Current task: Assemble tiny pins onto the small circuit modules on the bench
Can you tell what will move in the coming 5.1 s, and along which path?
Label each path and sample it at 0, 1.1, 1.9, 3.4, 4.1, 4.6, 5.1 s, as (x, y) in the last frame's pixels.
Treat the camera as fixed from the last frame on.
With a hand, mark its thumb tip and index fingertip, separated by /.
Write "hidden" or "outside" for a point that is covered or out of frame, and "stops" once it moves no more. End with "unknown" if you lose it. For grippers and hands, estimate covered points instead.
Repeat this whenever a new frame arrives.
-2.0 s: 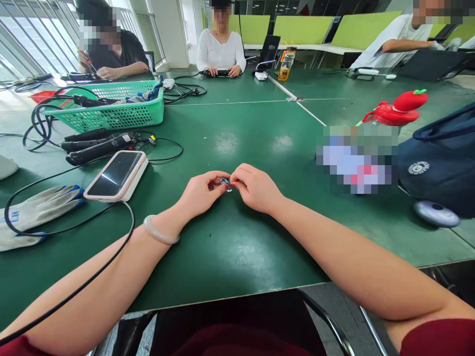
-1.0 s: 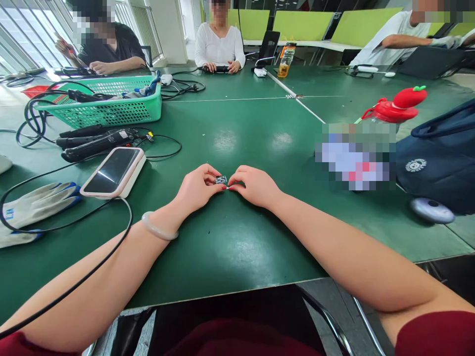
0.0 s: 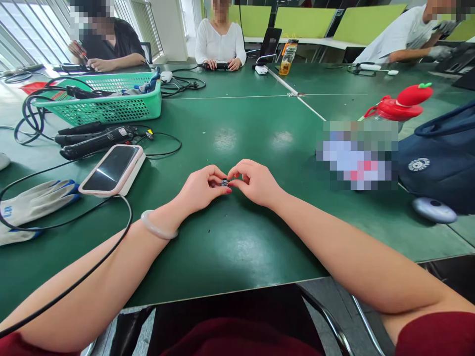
left hand: (232, 191)/(224, 182) (233, 185)/(219, 180) (233, 185)/(219, 180) (233, 189)/(225, 180) (234, 192)/(227, 183) (234, 187)/(226, 178) (233, 183)/(236, 174)
right hand: (232, 180)/(229, 181) (233, 178)/(233, 180) (232, 179)/(233, 183) (247, 179)/(247, 184) (238, 180)/(235, 185) (234, 182)/(234, 181) (228, 186)/(233, 186)

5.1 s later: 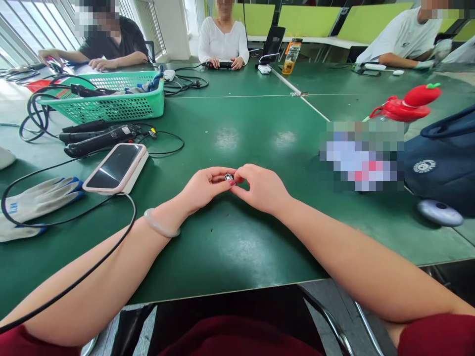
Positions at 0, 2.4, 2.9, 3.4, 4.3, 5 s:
small circuit module: hidden (168, 162) (214, 172) (232, 184) (224, 177) (222, 176)
left hand: (236, 183)/(239, 174) (176, 163)/(178, 160) (219, 173)/(222, 169) (235, 187)/(241, 182) (226, 177)/(230, 175) (224, 178)/(229, 172)

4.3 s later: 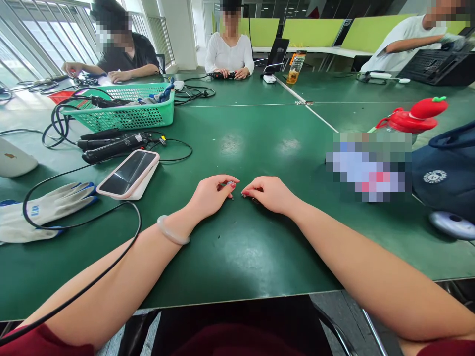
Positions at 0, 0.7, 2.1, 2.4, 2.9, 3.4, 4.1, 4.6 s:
tiny metal pin: hidden (244, 202) (246, 196) (244, 195) (240, 187) hidden hidden hidden
left hand: (235, 184)/(238, 183) (232, 186)/(237, 179) (240, 193)/(243, 187) (239, 189)/(241, 184) (235, 188)/(239, 180) (245, 198)/(242, 187) (236, 184)/(232, 176) (235, 184)/(231, 177)
right hand: (246, 191)/(242, 196) (247, 201)/(246, 199) (248, 191)/(248, 194) (247, 192)/(248, 197) (244, 187)/(246, 192) (244, 187)/(245, 191) (244, 188)/(244, 190) (238, 192)/(238, 193)

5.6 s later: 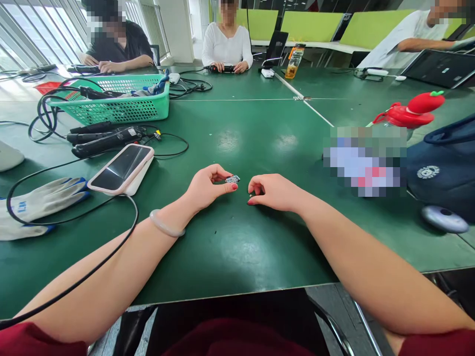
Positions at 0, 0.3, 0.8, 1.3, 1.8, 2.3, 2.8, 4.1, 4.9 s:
small circuit module: (232, 179) (234, 182) (235, 187) (236, 189) (236, 189) (236, 187) (236, 187) (234, 186) (232, 176)
left hand: (240, 187)/(229, 180) (241, 191)/(232, 183) (241, 196)/(233, 187) (242, 198)/(233, 189) (243, 199)/(235, 190) (241, 195)/(235, 187) (241, 195)/(234, 186) (241, 194)/(232, 186) (237, 182)/(229, 178)
right hand: (250, 203)/(253, 196) (254, 198)/(258, 199) (253, 192)/(254, 198) (246, 185)/(244, 190) (242, 187)/(239, 191) (249, 190)/(245, 189) (247, 198)/(246, 197) (245, 187)/(239, 189) (246, 184)/(237, 171)

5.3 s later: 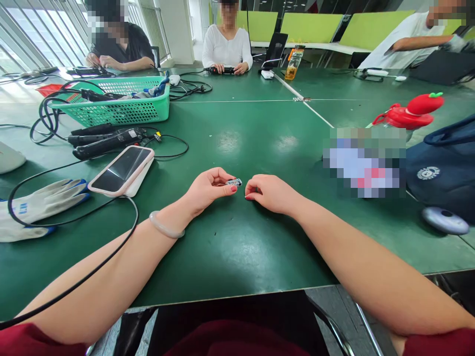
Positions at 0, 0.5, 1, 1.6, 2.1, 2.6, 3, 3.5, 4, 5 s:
left hand: (240, 190)/(230, 183) (243, 194)/(235, 185) (242, 195)/(234, 185) (242, 193)/(234, 184) (242, 194)/(235, 184) (242, 195)/(235, 185) (242, 196)/(235, 186) (244, 199)/(235, 188) (245, 199)/(235, 188) (236, 183)/(239, 177)
right hand: (248, 196)/(249, 198) (245, 194)/(247, 197) (247, 193)/(248, 197) (247, 188)/(246, 192) (247, 192)/(246, 193) (249, 188)/(249, 192) (251, 183)/(251, 187) (243, 188)/(243, 193) (243, 187)/(242, 192) (231, 190)/(236, 189)

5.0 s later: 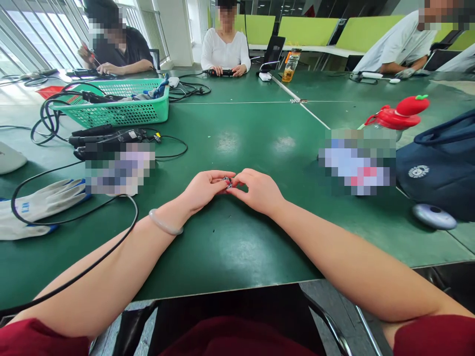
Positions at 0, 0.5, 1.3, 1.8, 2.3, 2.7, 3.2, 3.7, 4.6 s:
small circuit module: hidden hidden hidden hidden (210, 178) (227, 185) (223, 178) (220, 176) (228, 180)
left hand: (234, 182)/(236, 176) (173, 172)/(178, 167) (174, 173)/(175, 169) (178, 165)/(177, 162) (210, 178)/(211, 181) (230, 185)/(228, 191) (228, 177)/(229, 181) (223, 178)/(226, 175) (231, 186)/(235, 175)
right hand: (229, 190)/(234, 188) (242, 179)/(243, 184) (245, 181)/(244, 186) (245, 182)/(243, 187) (241, 188)/(241, 189) (240, 193)/(236, 183) (233, 195)/(230, 186) (239, 182)/(237, 186) (237, 184)/(235, 184)

